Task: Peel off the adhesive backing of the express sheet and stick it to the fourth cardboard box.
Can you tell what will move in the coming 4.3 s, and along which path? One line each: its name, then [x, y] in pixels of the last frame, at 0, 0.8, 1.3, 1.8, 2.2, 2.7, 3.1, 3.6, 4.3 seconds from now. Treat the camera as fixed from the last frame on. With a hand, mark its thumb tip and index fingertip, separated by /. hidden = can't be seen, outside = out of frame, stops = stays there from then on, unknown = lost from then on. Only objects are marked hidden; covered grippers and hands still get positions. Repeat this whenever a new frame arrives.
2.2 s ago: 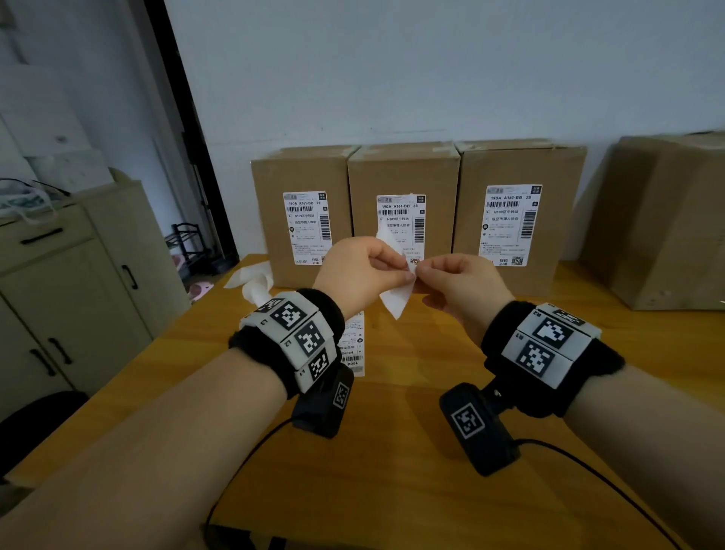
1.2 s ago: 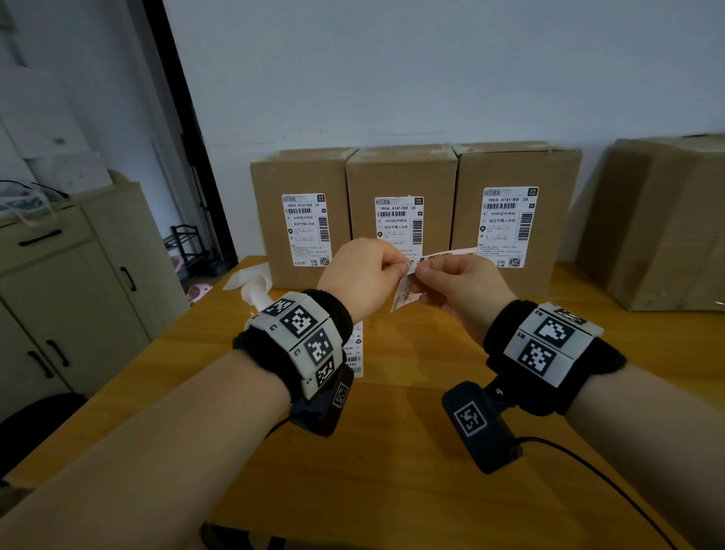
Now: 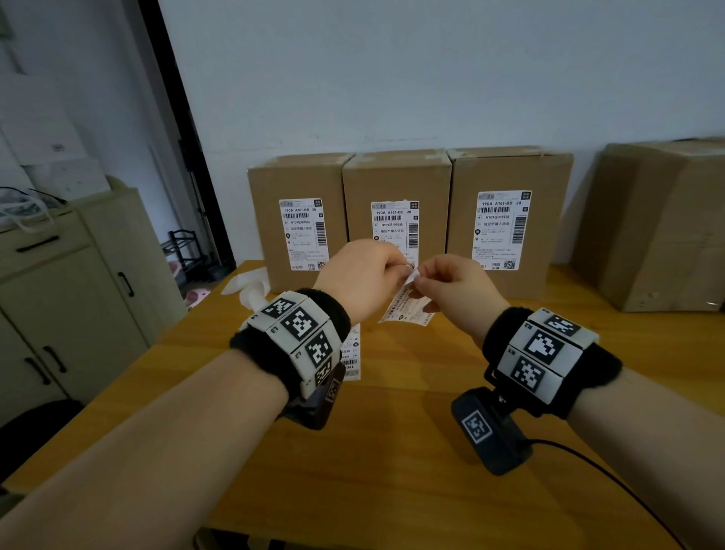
printed shipping label: [410, 303] [396, 309] [414, 289] [407, 287] [404, 282] [392, 278] [424, 316] [414, 312] [403, 276]
left hand: [409, 260]/[408, 275] [408, 260]/[412, 264] [394, 264]/[390, 261] [364, 264]/[364, 254] [373, 279]/[366, 263] [390, 271]/[378, 248] [411, 277]/[411, 284] [408, 260]/[411, 263] [377, 252]/[382, 258]
right hand: [415, 276]/[412, 282] [425, 269]/[419, 274] [457, 265]/[451, 266] [450, 276]/[449, 270] [442, 274]/[452, 257] [391, 291]/[404, 293] [419, 270]/[424, 279] [418, 254]/[417, 281] [424, 273]/[422, 277]

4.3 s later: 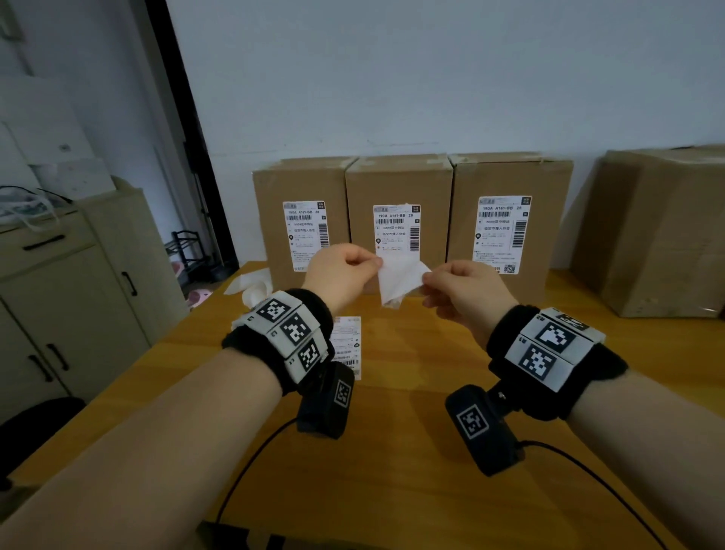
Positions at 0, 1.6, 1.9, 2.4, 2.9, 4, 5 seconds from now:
printed shipping label: [404, 278] [375, 303] [378, 300] [430, 279] [613, 243] outside outside
white backing paper strip: [389, 284] [282, 312] [286, 337] [262, 339] stops
brown cardboard box: [658, 231] [658, 231] [658, 231] [658, 231] [658, 231] [684, 227] [668, 263]
left hand: [379, 254]/[384, 261] [244, 306]/[240, 305] [263, 284]/[266, 286] [429, 256]/[424, 276] [582, 242]/[576, 254] [674, 193]/[669, 149] [682, 215]/[666, 177]
right hand: [424, 276]/[423, 280] [400, 304]/[399, 296] [404, 297]/[400, 290] [448, 280]/[441, 277] [632, 238]/[627, 236] outside outside

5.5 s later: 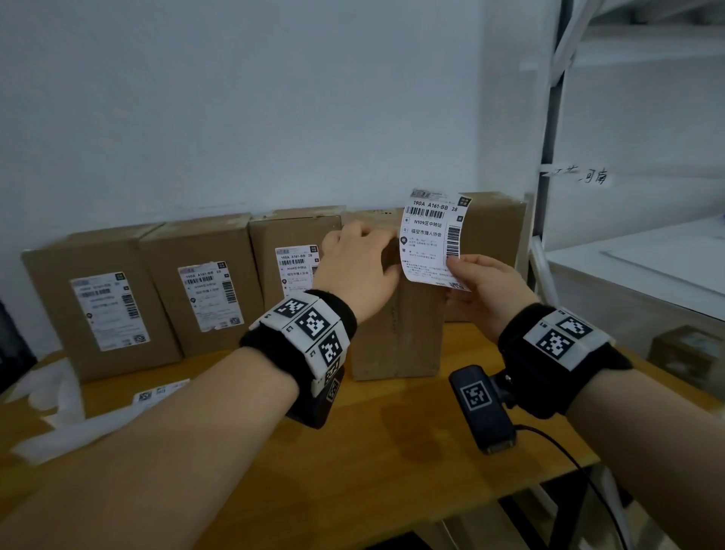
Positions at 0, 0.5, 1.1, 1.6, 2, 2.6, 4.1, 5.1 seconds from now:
printed shipping label: [432, 239] [436, 238] [423, 273] [372, 311] [366, 314] [367, 308] [363, 305] [360, 305]
brown cardboard box: [395, 301] [377, 308] [358, 299] [348, 294] stops
left hand: [400, 261]/[395, 228] [401, 257]/[354, 234] [334, 263]/[332, 227] [324, 278]/[316, 229] [349, 290]/[316, 229] [346, 273]/[315, 229] [339, 267]/[312, 235] [337, 267]/[311, 237]
right hand: [445, 261]/[449, 265] [445, 265]/[448, 268] [425, 271]/[429, 276] [378, 306]/[381, 314] [375, 313]/[382, 323] [377, 310]/[383, 320] [373, 303]/[380, 316] [366, 272]/[363, 269]

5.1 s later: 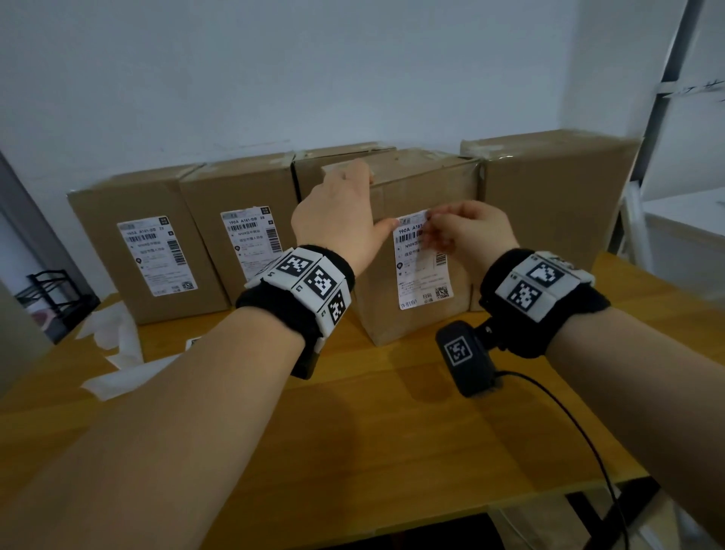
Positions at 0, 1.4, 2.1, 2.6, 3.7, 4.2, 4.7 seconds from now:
printed shipping label: [423, 260] [421, 257] [420, 258] [435, 260] [488, 240] [456, 223] [446, 216]
brown cardboard box: [412, 244] [412, 245] [412, 245] [422, 249] [476, 233] [449, 219] [442, 213]
brown cardboard box: [552, 210] [552, 210] [552, 210] [574, 209] [615, 199] [583, 200] [570, 197]
left hand: [398, 213]/[368, 177] [399, 212]/[367, 175] [395, 212]/[366, 178] [410, 213]/[385, 175] [467, 186]/[457, 150] [440, 175]/[425, 151] [425, 172]/[419, 142]
right hand: [432, 221]/[429, 217] [439, 260]/[435, 261] [402, 237]/[395, 239] [490, 175]/[493, 132] [550, 161]/[555, 134] [519, 183]/[524, 170] [520, 178]/[516, 168]

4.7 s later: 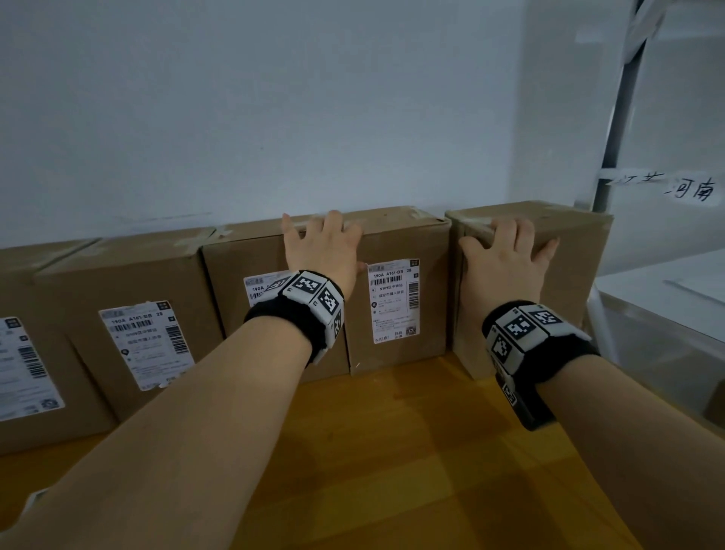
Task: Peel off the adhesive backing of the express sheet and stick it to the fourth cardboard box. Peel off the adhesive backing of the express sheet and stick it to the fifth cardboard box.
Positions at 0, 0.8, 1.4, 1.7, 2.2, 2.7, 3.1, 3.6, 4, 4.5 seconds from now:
brown cardboard box: [527, 284] [538, 294] outside stops
printed shipping label: [36, 531] [36, 531] [36, 531] [36, 531] [50, 545] [125, 484] [134, 453] [173, 456] [188, 452] [158, 469]
left hand: [367, 256]/[359, 222] [338, 248]/[324, 215] outside outside outside [56, 548]/[75, 484] [83, 512]/[95, 448] [67, 500]/[106, 425] [109, 440]/[139, 413] [126, 417]/[117, 438]
right hand: [472, 266]/[467, 253] [422, 268]/[417, 232] [88, 428]/[115, 425] [49, 514]/[75, 511] [44, 548]/[60, 538] [159, 476]/[152, 489] [170, 460]/[160, 470] [182, 426]/[171, 422] [186, 421]/[177, 415] [129, 459]/[163, 405]

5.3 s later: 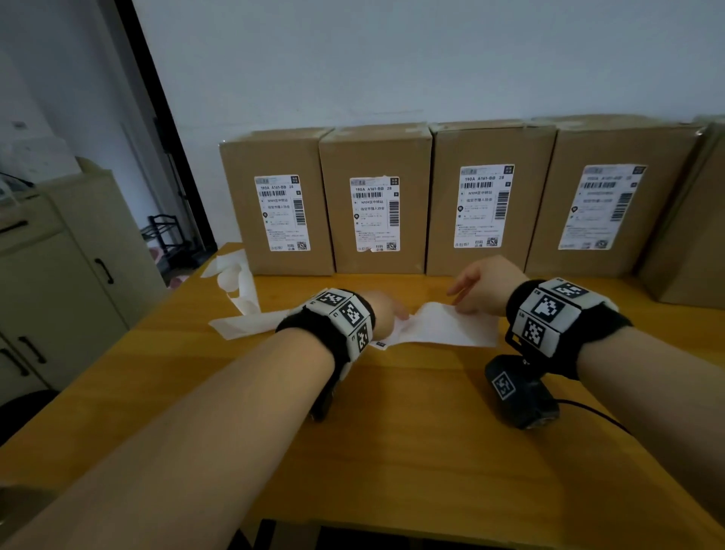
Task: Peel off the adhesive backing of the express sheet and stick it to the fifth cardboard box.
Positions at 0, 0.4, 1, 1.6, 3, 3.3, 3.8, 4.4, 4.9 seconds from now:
printed shipping label: [444, 327] [439, 332] [465, 329] [443, 250] [443, 230] [428, 292] [413, 295] [447, 268] [445, 260]
printed shipping label: [381, 344] [386, 341] [394, 337] [400, 328] stops
right hand: [456, 307]/[446, 297] [458, 337]/[454, 335] [477, 312]/[471, 307] [460, 250]/[457, 247] [452, 236]/[454, 249] [449, 246]/[449, 248] [448, 272]/[447, 276] [460, 265]/[456, 274] [458, 268]/[453, 271]

